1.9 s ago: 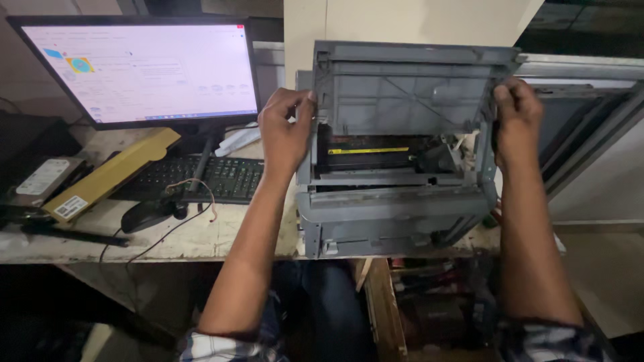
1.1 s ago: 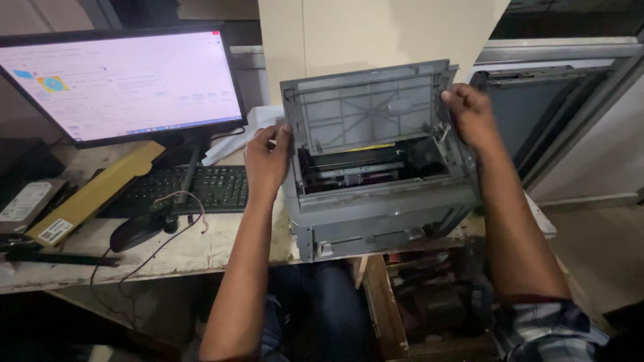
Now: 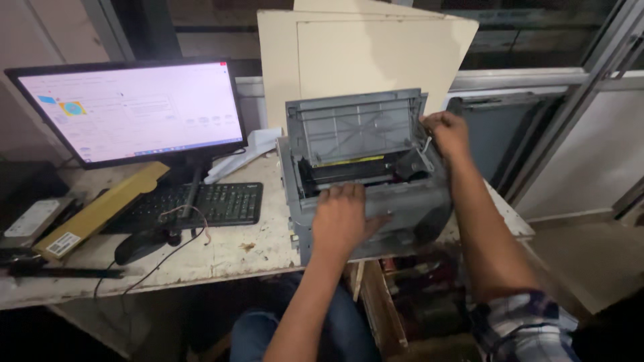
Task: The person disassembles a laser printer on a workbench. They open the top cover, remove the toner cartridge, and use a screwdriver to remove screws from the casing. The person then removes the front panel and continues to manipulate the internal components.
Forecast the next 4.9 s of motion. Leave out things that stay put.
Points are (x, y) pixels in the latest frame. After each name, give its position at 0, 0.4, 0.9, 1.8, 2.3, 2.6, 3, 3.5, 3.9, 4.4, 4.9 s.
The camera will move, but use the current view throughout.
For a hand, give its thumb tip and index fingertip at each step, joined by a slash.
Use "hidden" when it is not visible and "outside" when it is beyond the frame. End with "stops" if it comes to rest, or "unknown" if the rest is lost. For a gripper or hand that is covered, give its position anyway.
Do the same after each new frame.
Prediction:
grey ribbed printer lid: (356, 127) (353, 124) (357, 118) hidden hidden hidden hidden hidden hidden (321, 138) (413, 109)
right hand: (416, 110)/(419, 115) (415, 112)/(413, 114) (404, 125)/(408, 126) (413, 118)/(416, 126) (422, 116)/(425, 121) (450, 96)/(436, 105) (427, 131)/(418, 140) (398, 151)/(394, 156) (399, 155)/(394, 157) (392, 144)/(388, 145) (459, 114)/(465, 103)

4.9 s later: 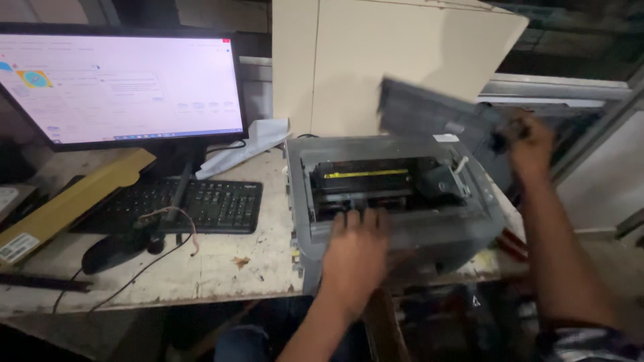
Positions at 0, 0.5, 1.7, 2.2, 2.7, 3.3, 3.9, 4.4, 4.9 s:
grey laser printer: (392, 209) (401, 246) (401, 257) (398, 255) (387, 237) (399, 237) (396, 237) stops
grey ribbed printer lid: (445, 116) (437, 103) (402, 148) (402, 148) (398, 141) (390, 140) (407, 137) (400, 130) (413, 137)
grey printer top casing frame: (392, 193) (402, 227) (403, 235) (400, 230) (386, 216) (398, 219) (392, 214) (389, 210) (389, 210)
left hand: (413, 254)/(378, 214) (393, 295)/(371, 238) (393, 296)/(370, 238) (387, 290)/(368, 238) (367, 274)/(358, 214) (478, 214)/(478, 189) (470, 190)/(475, 178) (477, 191)/(485, 173) (470, 202)/(479, 174)
right hand: (497, 127)/(507, 116) (540, 107)/(544, 81) (493, 144)/(502, 123) (488, 144)/(485, 127) (489, 147)/(496, 123) (489, 150)/(489, 137) (493, 142)/(495, 149) (475, 150)/(460, 154) (529, 158)/(530, 148)

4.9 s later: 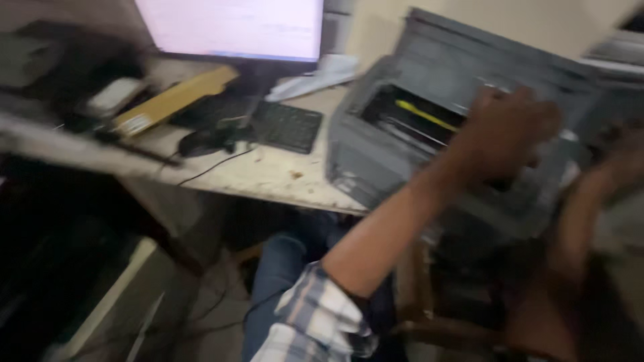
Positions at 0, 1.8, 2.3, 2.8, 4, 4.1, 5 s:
green-handled screwdriver: hidden hidden hidden (582, 167) (529, 150) (524, 149) (539, 159)
black computer mouse: (203, 142) (186, 140) (174, 141) hidden (190, 142) stops
left hand: (534, 152)/(553, 123) (206, 140)/(210, 132) (227, 137)/(227, 133) (210, 121)/(205, 118) (452, 93)/(452, 89) (471, 102)/(471, 93) (470, 116)/(476, 105)

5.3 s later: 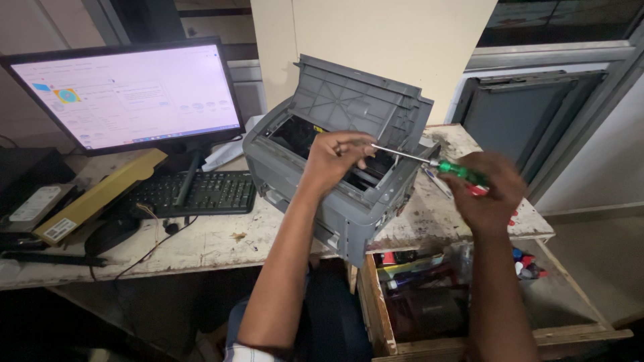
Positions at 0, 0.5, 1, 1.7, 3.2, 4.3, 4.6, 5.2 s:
green-handled screwdriver: (437, 164) (465, 170) (478, 172) (483, 173) (475, 170) stops
left hand: (370, 150)/(373, 140) (397, 160)/(405, 147) (407, 157)/(420, 145) (411, 161)/(412, 148) (404, 160)/(407, 148) (401, 155)/(408, 141) (401, 155)/(410, 142) (404, 157)/(414, 148)
right hand: (449, 169)/(464, 163) (484, 172)/(521, 169) (499, 174)/(536, 175) (507, 176)/(540, 178) (497, 173)/(536, 172) (493, 173)/(532, 173) (494, 172)/(534, 174) (492, 178)/(531, 180)

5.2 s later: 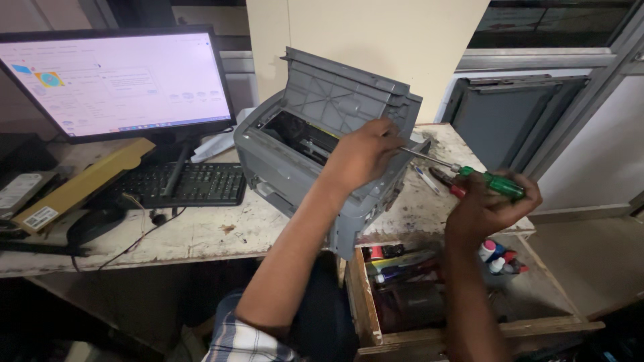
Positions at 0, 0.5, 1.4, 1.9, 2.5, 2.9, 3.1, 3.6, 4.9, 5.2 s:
grey ribbed printer lid: (349, 92) (354, 91) (353, 92) (354, 90) (334, 99) stops
left hand: (393, 153)/(403, 144) (394, 153)/(409, 139) (395, 152)/(404, 132) (394, 153)/(411, 124) (383, 158)/(401, 125) (383, 161)/(403, 128) (383, 159)/(403, 127) (382, 158)/(401, 127) (381, 158)/(396, 132) (382, 158)/(396, 127)
right hand: (477, 175)/(513, 178) (480, 172)/(517, 176) (484, 171)/(516, 170) (500, 170)/(534, 158) (491, 176)/(536, 163) (502, 183)/(543, 162) (493, 177)/(533, 166) (495, 177)/(529, 161) (495, 172)/(536, 163) (495, 174)/(529, 162)

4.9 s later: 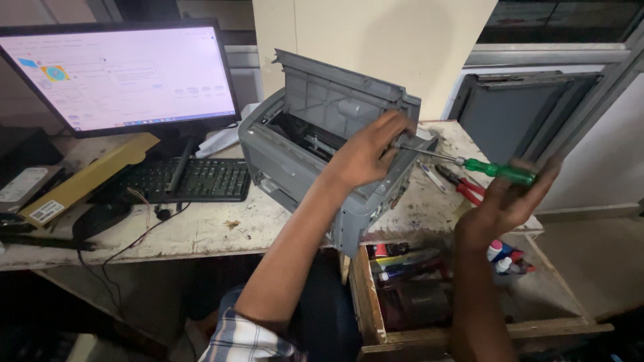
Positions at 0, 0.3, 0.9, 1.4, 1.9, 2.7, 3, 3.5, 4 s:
right hand: (511, 170)/(552, 162) (511, 172)/(545, 161) (510, 171)/(542, 158) (523, 177)/(551, 158) (520, 177)/(545, 161) (515, 176)/(537, 163) (528, 183)/(539, 160) (529, 190)/(528, 170) (499, 176)/(509, 168)

